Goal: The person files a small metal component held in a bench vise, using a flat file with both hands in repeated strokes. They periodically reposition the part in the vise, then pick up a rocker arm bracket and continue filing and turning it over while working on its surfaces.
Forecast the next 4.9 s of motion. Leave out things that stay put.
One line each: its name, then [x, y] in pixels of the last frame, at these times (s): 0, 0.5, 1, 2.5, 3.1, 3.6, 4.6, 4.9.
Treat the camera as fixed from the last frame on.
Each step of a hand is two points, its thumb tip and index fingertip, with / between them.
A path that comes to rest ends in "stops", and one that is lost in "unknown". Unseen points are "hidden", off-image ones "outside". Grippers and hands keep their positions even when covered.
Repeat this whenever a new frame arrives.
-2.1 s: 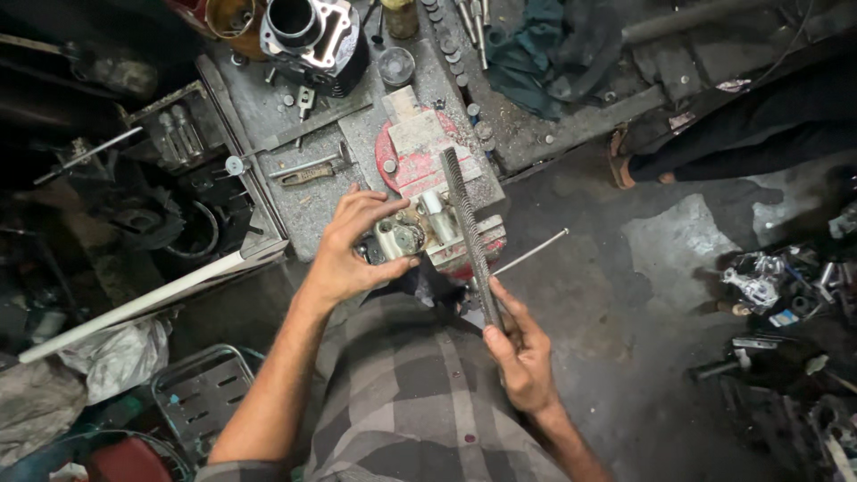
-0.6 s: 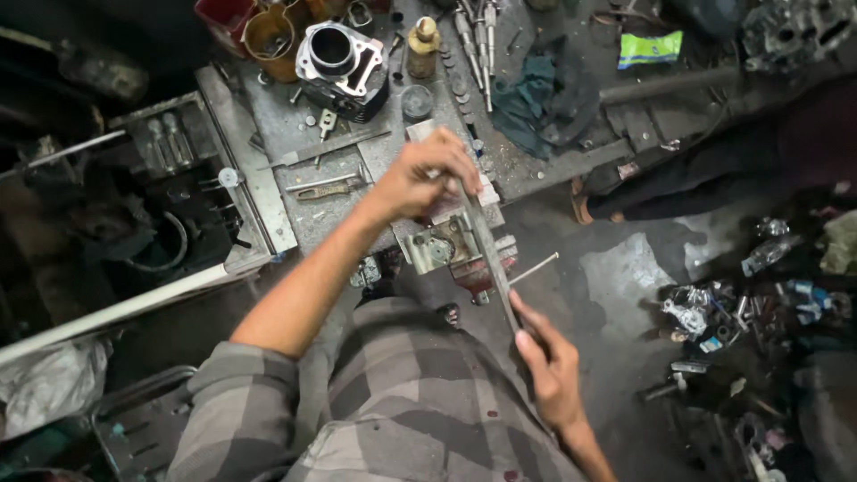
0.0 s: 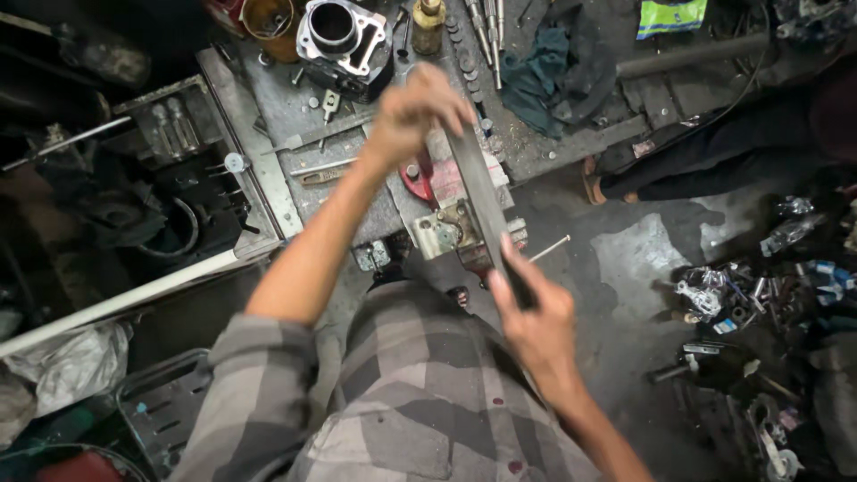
flat metal file: [483, 204] [469, 169] [466, 152] [488, 250] [441, 168] [435, 160] [429, 137] [460, 198]
left hand: [454, 115]/[459, 133] [436, 80]/[441, 103] [436, 56]/[446, 73] [456, 127]/[439, 156] [408, 51]/[405, 83] [390, 41]/[394, 80] [385, 20]/[402, 60] [417, 70]/[421, 101]
right hand: [498, 284]/[511, 249] [486, 257]/[499, 222] [484, 240]/[500, 202] [506, 291]/[524, 277] [478, 244]/[488, 233] [470, 234]/[478, 224] [466, 236]/[470, 218] [484, 265]/[486, 251]

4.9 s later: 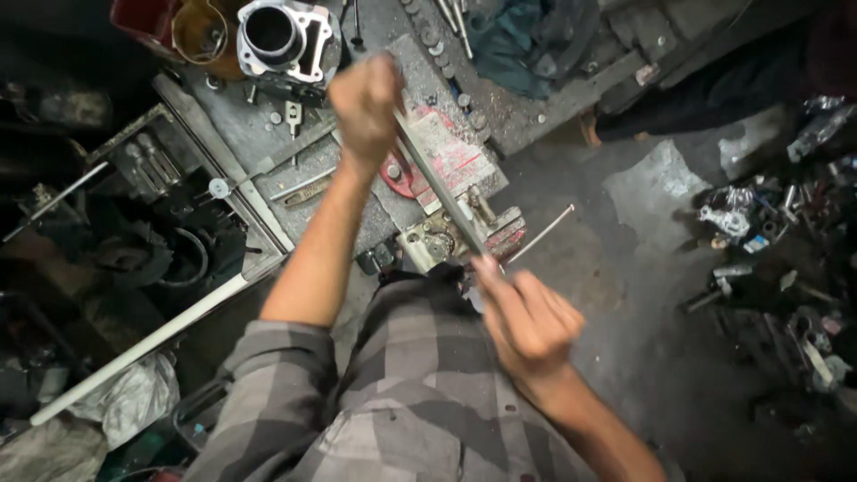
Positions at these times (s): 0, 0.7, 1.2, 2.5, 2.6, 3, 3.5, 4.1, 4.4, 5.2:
flat metal file: [445, 197] [415, 165] [429, 181] [431, 154] [427, 143] [440, 133] [440, 134] [458, 121] [472, 213] [514, 217]
left hand: [371, 63]/[385, 94] [350, 24]/[358, 70] [375, 29]/[367, 75] [377, 3]/[361, 56] outside/[358, 31] outside/[382, 31] outside/[380, 36] outside [438, 70]/[419, 96] [428, 166]/[430, 148]
right hand: [482, 266]/[481, 254] [460, 249]/[463, 236] [468, 247]/[480, 247] [479, 227]/[494, 227] [477, 215]/[492, 213] [491, 198]/[501, 201] [496, 196]/[504, 198] [509, 175]/[518, 176] [515, 251]/[522, 252] [540, 278]/[543, 234]

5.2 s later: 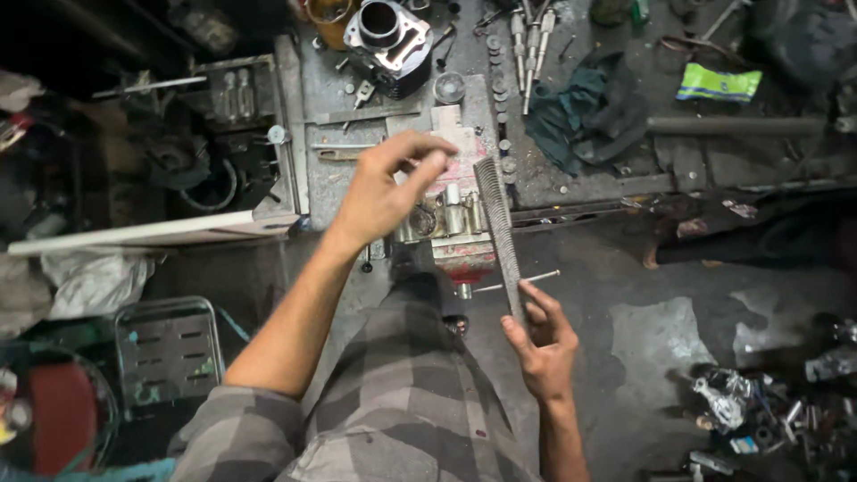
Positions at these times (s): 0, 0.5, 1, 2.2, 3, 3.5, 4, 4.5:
flat metal file: [502, 244] [454, 172] [460, 182] [554, 161] [537, 125] stops
aluminium rocker arm bracket: [433, 218] [433, 218] [433, 218] [431, 215] [434, 244] [436, 223] [435, 216] [347, 231]
steel vise handle: [522, 280] [522, 280] [522, 280] [522, 280] [522, 280] [506, 291] [430, 300] [418, 305]
left hand: [446, 154]/[455, 145] [435, 116]/[444, 124] [447, 108]/[464, 120] [417, 231]/[405, 193] [420, 235]/[443, 233] [414, 213]/[442, 215] [414, 208]/[442, 203] [378, 264]/[303, 212]
right hand: [504, 320]/[525, 283] [464, 274]/[475, 241] [473, 272]/[476, 245] [552, 183]/[581, 160] [606, 259]/[582, 263] [590, 265]/[581, 294] [357, 352]/[370, 344] [454, 318]/[444, 310]

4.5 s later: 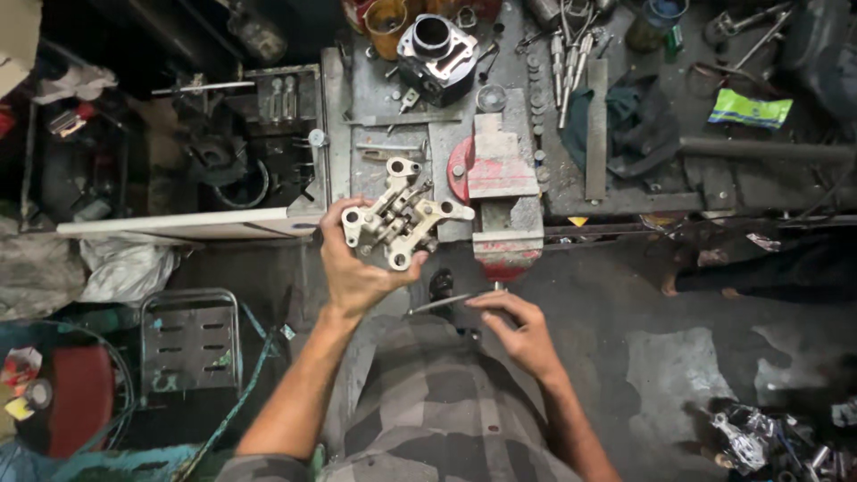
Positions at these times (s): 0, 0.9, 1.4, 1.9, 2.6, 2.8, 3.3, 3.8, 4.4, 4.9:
aluminium rocker arm bracket: [402, 216] [405, 242] [389, 208] [406, 235] [393, 249] [394, 252] [400, 272] [410, 292] [422, 302] [439, 301]
left hand: [421, 254]/[357, 199] [423, 289]/[358, 219] [393, 243]/[359, 178] [383, 194]/[418, 227] [364, 192]/[407, 235] [365, 198]/[407, 240] [369, 251]/[388, 256] [382, 257]/[401, 289] [394, 269]/[404, 305] [407, 270]/[403, 312]
right hand: [484, 317]/[474, 308] [464, 257]/[473, 240] [441, 236]/[455, 223] [433, 237]/[454, 217] [449, 238]/[457, 229] [451, 242]/[456, 232] [472, 272]/[466, 256] [488, 305]/[482, 300] [500, 312]/[490, 305] [506, 304]/[501, 303]

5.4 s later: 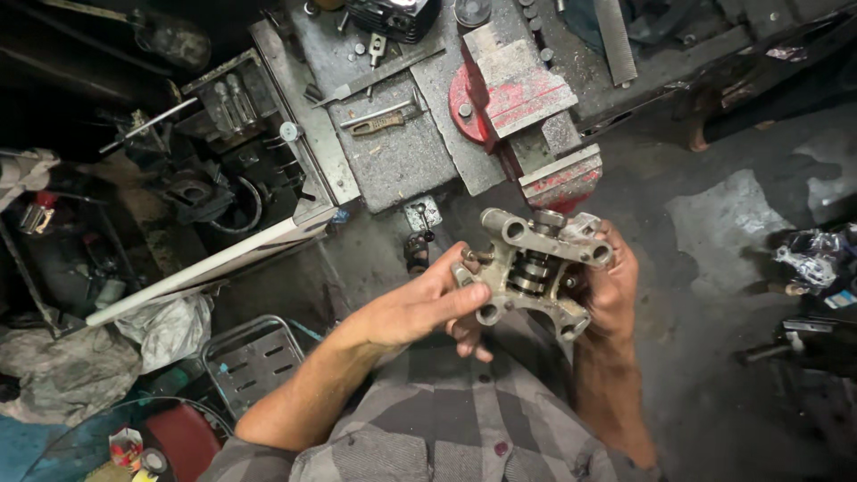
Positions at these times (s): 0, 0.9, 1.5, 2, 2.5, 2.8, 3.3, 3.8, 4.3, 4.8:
aluminium rocker arm bracket: [533, 270] [486, 257] [492, 231] [490, 179] [479, 160] [473, 176] [469, 159] [505, 172] [505, 185] [520, 179]
steel vise handle: hidden hidden hidden [515, 260] [515, 260] [515, 260] [515, 260] [506, 261] [508, 261] [579, 216]
left hand: [484, 293]/[498, 266] [423, 231]/[475, 234] [459, 281]/[441, 219] [472, 234]/[448, 180] [473, 208]/[447, 164] [457, 192]/[437, 148] [460, 133]/[476, 144] [493, 143]/[503, 151] [494, 160]/[481, 190] [515, 152]/[504, 182]
right hand: [590, 249]/[580, 233] [556, 247]/[550, 224] [566, 242]/[566, 194] [546, 181]/[552, 152] [534, 152]/[542, 124] [522, 164]/[528, 138] [576, 174]/[578, 162] [498, 270]/[492, 250] [488, 279]/[482, 263] [562, 217]/[556, 193]

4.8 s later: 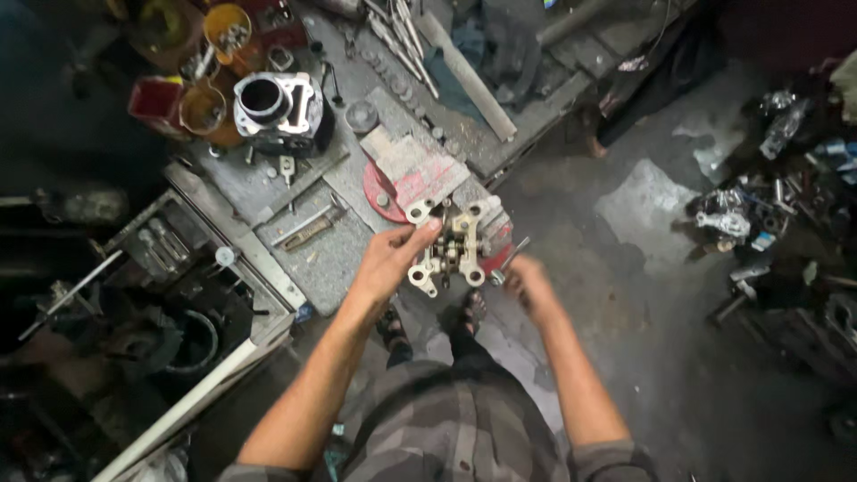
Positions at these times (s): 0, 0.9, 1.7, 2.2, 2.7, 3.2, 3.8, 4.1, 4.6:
aluminium rocker arm bracket: [446, 246] [454, 248] [458, 246] [471, 229] [479, 231] [462, 227] [459, 220] stops
steel vise handle: [510, 258] [470, 301] [508, 277] [493, 295] [494, 295] [513, 283] [554, 257] [536, 264] [552, 259]
left hand: [432, 226]/[434, 251] [436, 222]/[453, 236] [438, 265]/[425, 234] [450, 232]/[448, 208] [458, 231]/[459, 207] [437, 226]/[443, 214] [433, 219]/[442, 212] [434, 218]/[444, 210] [439, 217]/[450, 207]
right hand: [499, 261]/[487, 240] [452, 326]/[433, 311] [496, 268]/[494, 275] [465, 305]/[454, 295] [479, 308]/[466, 291] [500, 273]/[492, 273] [560, 256]/[548, 243] [532, 263]/[530, 259] [554, 249]/[542, 227]

